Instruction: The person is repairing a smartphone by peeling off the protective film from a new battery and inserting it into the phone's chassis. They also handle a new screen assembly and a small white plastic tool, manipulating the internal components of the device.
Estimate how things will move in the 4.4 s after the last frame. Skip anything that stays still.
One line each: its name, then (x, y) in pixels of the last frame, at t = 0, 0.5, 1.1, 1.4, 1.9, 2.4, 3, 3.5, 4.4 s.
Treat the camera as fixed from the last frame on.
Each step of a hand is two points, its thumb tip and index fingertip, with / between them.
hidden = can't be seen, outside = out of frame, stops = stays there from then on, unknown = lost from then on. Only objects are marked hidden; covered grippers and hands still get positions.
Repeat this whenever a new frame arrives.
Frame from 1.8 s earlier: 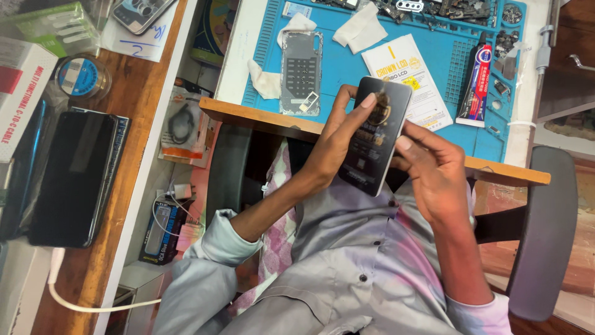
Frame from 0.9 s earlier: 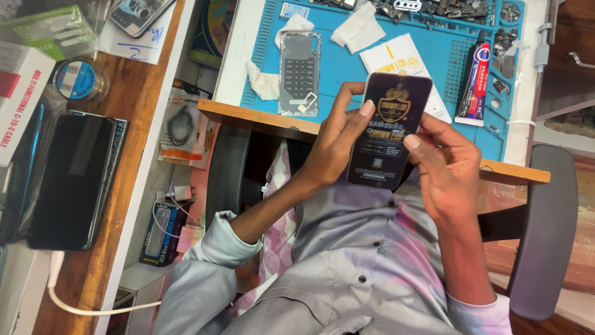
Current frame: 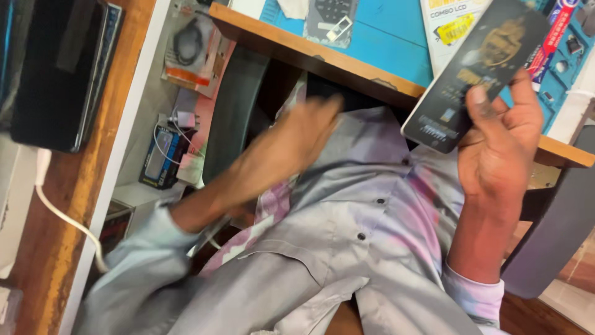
smartphone with open back: (476, 76) (473, 72) (452, 69) (451, 71) (476, 73) (492, 65) outside (422, 5) (420, 15)
left hand: (324, 133)/(322, 126) (282, 184)/(282, 176) (266, 145)/(258, 146) (263, 152)/(259, 153) (272, 161)/(269, 126) (377, 125)/(377, 64) outside outside outside
right hand: (476, 90)/(499, 53) (471, 86)/(492, 54) (453, 84)/(468, 49) (454, 84)/(468, 50) (478, 87)/(500, 50) (482, 95)/(523, 37) (523, 73)/(538, 54) (423, 95)/(434, 80) (421, 99)/(430, 87)

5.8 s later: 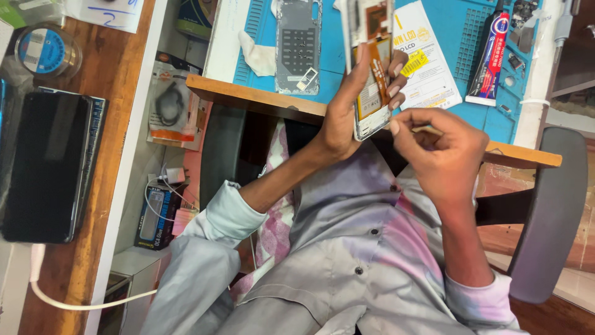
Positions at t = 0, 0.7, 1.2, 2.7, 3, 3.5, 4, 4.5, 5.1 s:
smartphone with open back: (371, 67) (370, 114) (367, 120) (364, 122) (361, 118) (363, 127) (358, 118) (363, 123) (362, 121)
left hand: (361, 49)/(396, 58) (432, 116)/(430, 79) (428, 118)/(427, 87) (419, 118)/(422, 90) (417, 117)/(416, 87) (419, 122)/(420, 92) (412, 115)/(411, 90) (417, 120)/(418, 93) (415, 114)/(414, 89)
right hand: (397, 125)/(399, 121) (451, 102)/(432, 90) (440, 112)/(427, 95) (436, 113)/(424, 95) (443, 108)/(424, 93) (435, 112)/(423, 96) (428, 114)/(417, 95) (438, 110)/(421, 99) (436, 113)/(416, 96)

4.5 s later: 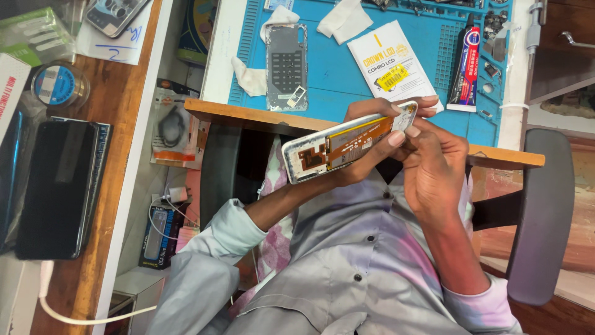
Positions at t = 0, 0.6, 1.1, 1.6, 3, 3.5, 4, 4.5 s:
smartphone with open back: (350, 142) (349, 140) (343, 107) (336, 105) (360, 95) (365, 98) (365, 106) (363, 107)
left hand: (397, 137)/(395, 113) (395, 131)/(392, 110) (380, 101)/(391, 90) (372, 97)/(378, 93) (320, 77)/(395, 67) (345, 86)/(389, 67) (349, 92)/(391, 79) (343, 93)/(390, 83)
right hand: (418, 127)/(401, 117) (416, 129)/(397, 115) (399, 130)/(406, 120) (386, 130)/(395, 125) (357, 149)/(361, 137) (352, 163)/(359, 147) (351, 165)/(360, 148) (349, 164)/(359, 154)

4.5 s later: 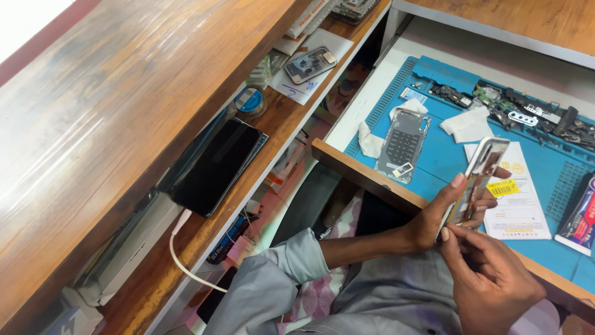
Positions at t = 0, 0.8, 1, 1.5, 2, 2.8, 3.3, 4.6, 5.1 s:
left hand: (460, 172)/(505, 179) (468, 182)/(506, 185) (467, 180)/(507, 181) (454, 172)/(509, 184) (442, 161)/(503, 174) (446, 164)/(503, 177) (452, 168)/(501, 180) (456, 167)/(500, 191) (452, 165)/(498, 186)
right hand: (446, 231)/(459, 226) (457, 230)/(467, 227) (455, 226)/(465, 222) (473, 224)/(474, 210) (450, 233)/(456, 221) (443, 234)/(451, 224) (448, 230)/(459, 224) (450, 227)/(459, 218) (447, 232)/(456, 220)

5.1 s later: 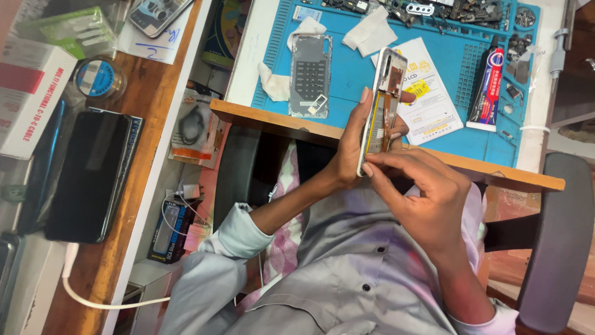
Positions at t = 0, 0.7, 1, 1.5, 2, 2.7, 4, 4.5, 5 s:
smartphone with open back: (382, 111) (381, 111) (382, 113) (379, 115) (385, 116) (412, 91) (406, 98) (401, 103) (399, 100)
left hand: (363, 89)/(412, 100) (371, 107)/(401, 87) (367, 101)/(406, 94) (354, 95)/(407, 99) (366, 95)/(415, 103) (395, 69)/(434, 74) (392, 72)/(431, 96) (389, 76)/(426, 100) (388, 79)/(422, 95)
right hand: (370, 167)/(376, 152) (371, 175)/(379, 164) (375, 176)/(383, 165) (382, 184)/(382, 178) (408, 156)/(411, 168) (408, 136)/(416, 124) (393, 144)/(402, 131) (392, 143)/(394, 130) (396, 139)/(400, 126)

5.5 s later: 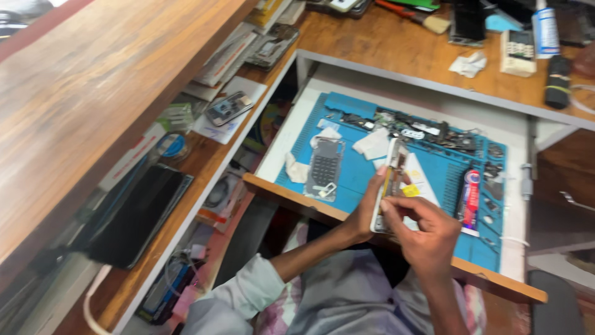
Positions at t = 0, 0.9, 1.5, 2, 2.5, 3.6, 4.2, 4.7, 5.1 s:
smartphone with open back: (389, 184) (390, 179) (389, 184) (388, 184) (383, 184) (384, 178) (382, 176) (378, 178) (377, 178)
left hand: (379, 167)/(408, 182) (380, 168)/(407, 178) (380, 164)/(411, 181) (381, 161)/(414, 182) (372, 164)/(407, 187) (373, 162)/(411, 176) (367, 165)/(405, 174) (362, 165)/(398, 174) (362, 165)/(397, 174)
right hand: (386, 203)/(390, 194) (382, 211)/(389, 206) (477, 228)/(472, 225) (568, 216)/(587, 208) (389, 200)/(390, 190) (374, 204)/(375, 195) stops

